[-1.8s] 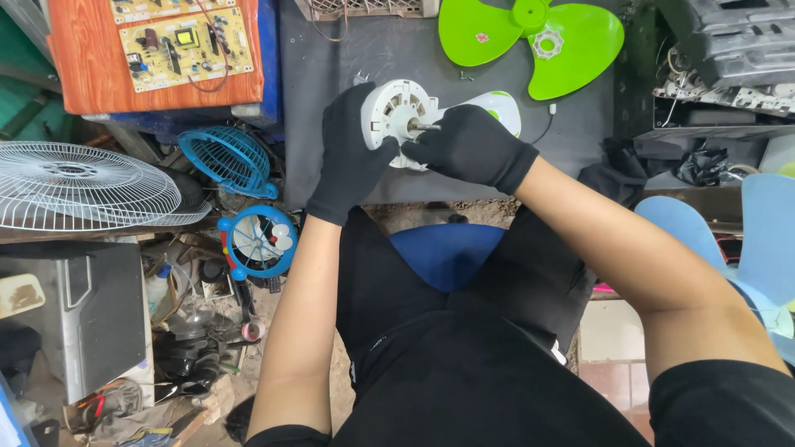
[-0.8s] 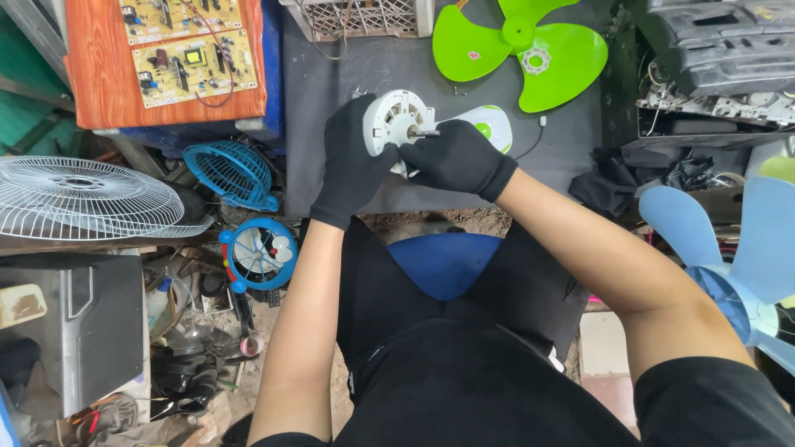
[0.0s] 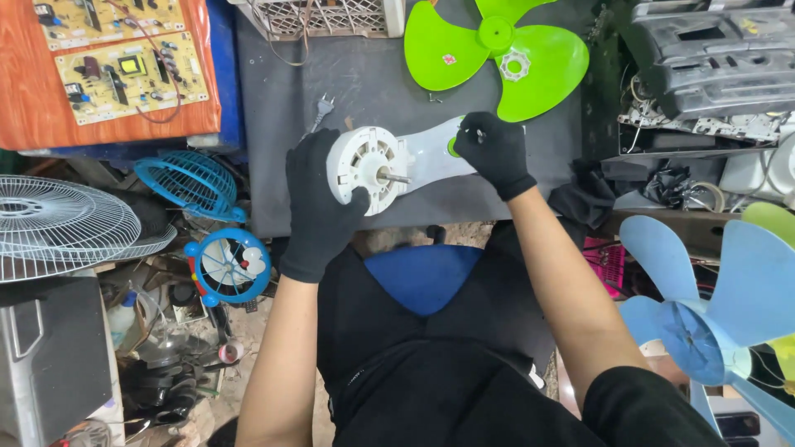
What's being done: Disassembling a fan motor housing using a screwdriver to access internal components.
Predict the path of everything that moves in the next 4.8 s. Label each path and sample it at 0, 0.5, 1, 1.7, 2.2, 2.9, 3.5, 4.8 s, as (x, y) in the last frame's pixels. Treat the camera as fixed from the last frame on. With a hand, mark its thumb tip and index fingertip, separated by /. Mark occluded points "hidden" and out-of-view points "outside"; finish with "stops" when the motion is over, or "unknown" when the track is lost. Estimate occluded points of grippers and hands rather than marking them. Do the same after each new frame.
white fan body with motor housing and green button: (393, 166) (390, 155) (390, 153) (402, 176) (404, 197) (399, 184) (386, 182) (391, 187)
short screwdriver with amber handle: (481, 137) (459, 98) (484, 112) (511, 150) (526, 140) (518, 136) stops
left hand: (364, 184)/(334, 137) (364, 181)/(340, 126) (375, 179)/(339, 126) (366, 187)/(328, 141) (372, 211)/(339, 168) (382, 198)/(345, 144) (336, 150)/(358, 134) (333, 155)/(347, 139)
right hand: (462, 130)/(465, 126) (449, 104)/(451, 97) (474, 109)/(474, 106) (497, 140)/(504, 135) (521, 155)/(543, 138) (413, 208)/(422, 153) (394, 208)/(382, 135) (434, 142)/(423, 113)

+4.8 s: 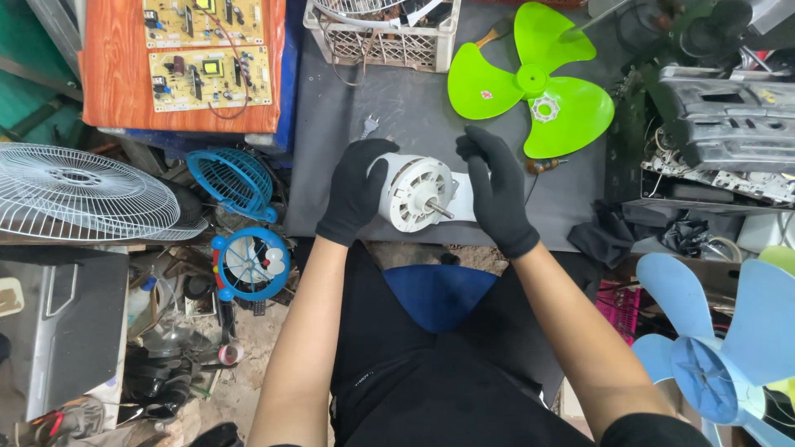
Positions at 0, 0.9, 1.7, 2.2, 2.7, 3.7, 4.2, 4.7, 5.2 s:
white fan body with motor housing and green button: (429, 194) (422, 192) (423, 185) (429, 189) (431, 188) (433, 183) (438, 180) (439, 177) (445, 178)
left hand: (383, 158)/(395, 147) (419, 219)/(405, 146) (421, 198)/(412, 141) (421, 188)/(411, 139) (419, 199)/(411, 141) (413, 199)/(405, 139) (421, 200)/(411, 145) (425, 193)/(412, 150) (433, 200)/(422, 158)
right hand: (476, 156)/(470, 130) (395, 232)/(423, 150) (404, 228)/(432, 146) (409, 230)/(449, 145) (453, 185)/(459, 163) (448, 195)/(453, 172) (458, 196)/(459, 167) (441, 189)/(454, 182) (452, 205)/(486, 163)

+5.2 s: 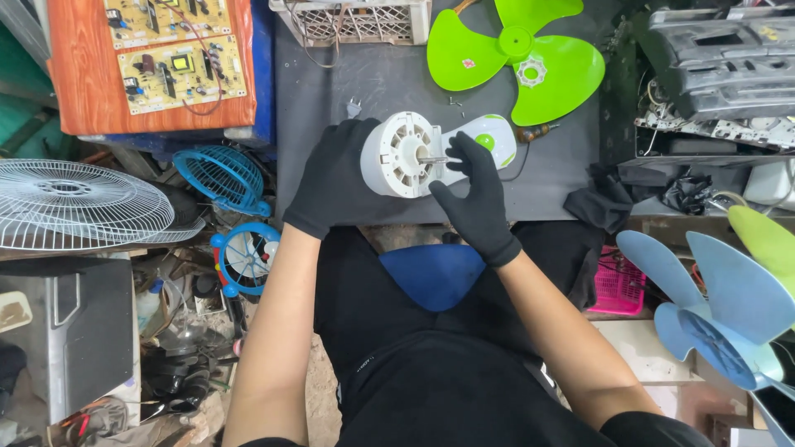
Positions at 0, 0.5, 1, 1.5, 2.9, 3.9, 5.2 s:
white fan body with motor housing and green button: (417, 154) (389, 160) (392, 156) (399, 154) (424, 159) (429, 159) (433, 159)
left hand: (406, 178)/(390, 135) (405, 197)/(384, 132) (403, 191)/(385, 131) (406, 191)/(378, 127) (416, 188)/(401, 134) (419, 205)/(396, 138) (418, 201)/(408, 155)
right hand: (432, 182)/(463, 135) (401, 208)/(377, 103) (401, 202)/(382, 109) (396, 200)/(402, 104) (424, 189)/(422, 118) (443, 191)/(446, 121) (421, 165)/(422, 161)

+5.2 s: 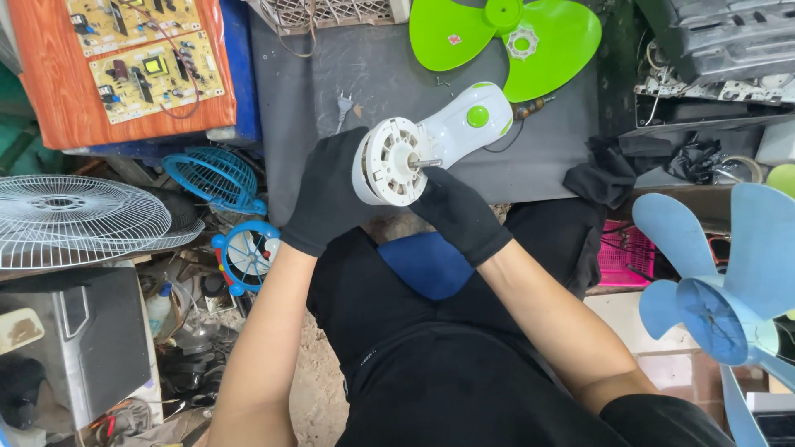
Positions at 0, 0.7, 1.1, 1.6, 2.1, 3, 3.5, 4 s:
white fan body with motor housing and green button: (415, 151) (411, 151) (416, 156) (414, 153) (411, 153) (419, 146) (420, 134) (431, 126)
short screwdriver with amber handle: (533, 107) (533, 107) (533, 107) (533, 107) (533, 107) (539, 100) (529, 127) (489, 173)
left hand: (402, 199)/(387, 151) (399, 194)/(381, 149) (403, 197)/(384, 143) (395, 189)/(381, 162) (393, 179)/(379, 159) (420, 182)/(358, 129) (436, 170)/(385, 109) (434, 166)/(398, 118)
right hand: (404, 160)/(405, 153) (409, 149)/(410, 166) (403, 202)/(422, 164) (390, 205)/(395, 157) (377, 198)/(400, 155) (519, 119)/(520, 91) (516, 132)/(524, 121) (486, 186)/(499, 154)

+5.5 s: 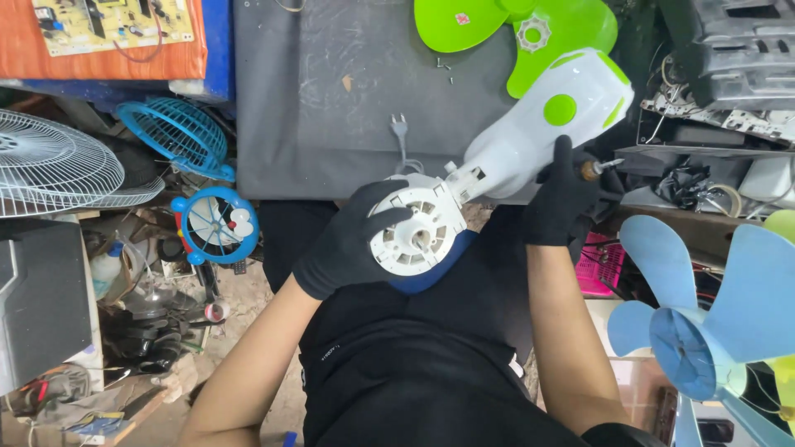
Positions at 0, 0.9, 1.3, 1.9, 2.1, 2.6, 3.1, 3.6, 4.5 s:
white fan body with motor housing and green button: (466, 186) (468, 179) (447, 177) stops
short screwdriver with amber handle: (598, 168) (563, 162) (445, 184) (450, 176) (451, 174) (451, 174) (444, 176) (453, 173) (456, 179)
left hand: (422, 262)/(417, 211) (409, 183)/(382, 146) (406, 167)/(381, 143) (424, 182)/(393, 143) stops
right hand: (561, 135)/(565, 168) (555, 141)/(574, 143) (446, 181)/(451, 187) (442, 182)/(454, 185) (440, 181)/(453, 188) (439, 172)/(455, 187) (432, 180)/(454, 185) (439, 176)/(447, 187) (445, 187)/(463, 189)

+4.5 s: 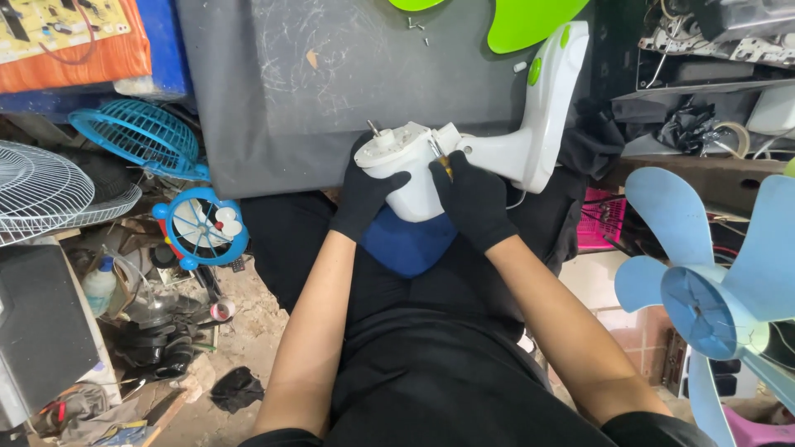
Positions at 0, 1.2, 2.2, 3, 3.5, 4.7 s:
white fan body with motor housing and green button: (435, 149) (430, 145) (429, 143) (432, 141) (436, 140) (409, 151)
short screwdriver with amber handle: (442, 159) (436, 149) (433, 146) (438, 149) (463, 78) hidden
left hand: (413, 166)/(372, 125) (410, 161)/(370, 121) (415, 160)/(371, 123) (410, 160)/(372, 122) (395, 142)/(347, 125) (402, 153)/(350, 113)
right hand: (432, 167)/(452, 165) (428, 155)/(449, 149) (422, 151)/(445, 150) (431, 148)/(443, 154) (458, 79)/(484, 85) (403, 123)/(415, 114)

